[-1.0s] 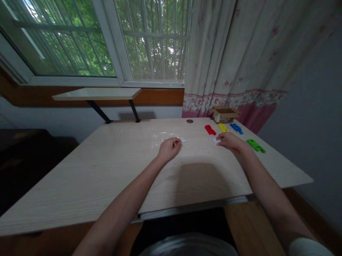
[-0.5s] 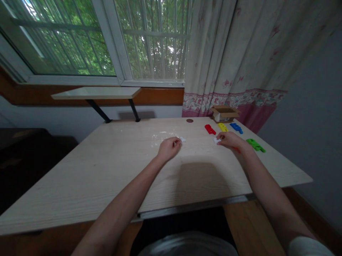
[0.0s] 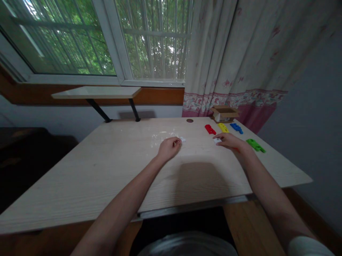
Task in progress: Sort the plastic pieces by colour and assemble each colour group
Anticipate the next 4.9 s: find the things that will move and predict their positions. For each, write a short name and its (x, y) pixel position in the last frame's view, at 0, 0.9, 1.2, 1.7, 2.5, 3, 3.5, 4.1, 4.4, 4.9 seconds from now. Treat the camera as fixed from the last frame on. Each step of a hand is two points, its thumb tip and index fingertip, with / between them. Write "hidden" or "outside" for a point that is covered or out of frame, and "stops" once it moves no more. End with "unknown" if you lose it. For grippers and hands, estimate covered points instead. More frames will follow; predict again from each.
left hand: (180, 143)/(181, 143) (180, 143)/(181, 144) (179, 143)/(181, 143) (176, 141)/(177, 141) (176, 138)/(178, 138) (183, 138)/(181, 136) stops
right hand: (217, 144)/(213, 139) (218, 144)/(213, 139) (218, 144)/(213, 139) (201, 144)/(197, 138) (184, 144)/(183, 141) (189, 137)/(188, 136) (189, 138)/(188, 137) (190, 136)/(188, 137) (189, 137)/(188, 135) (187, 140)/(187, 133)

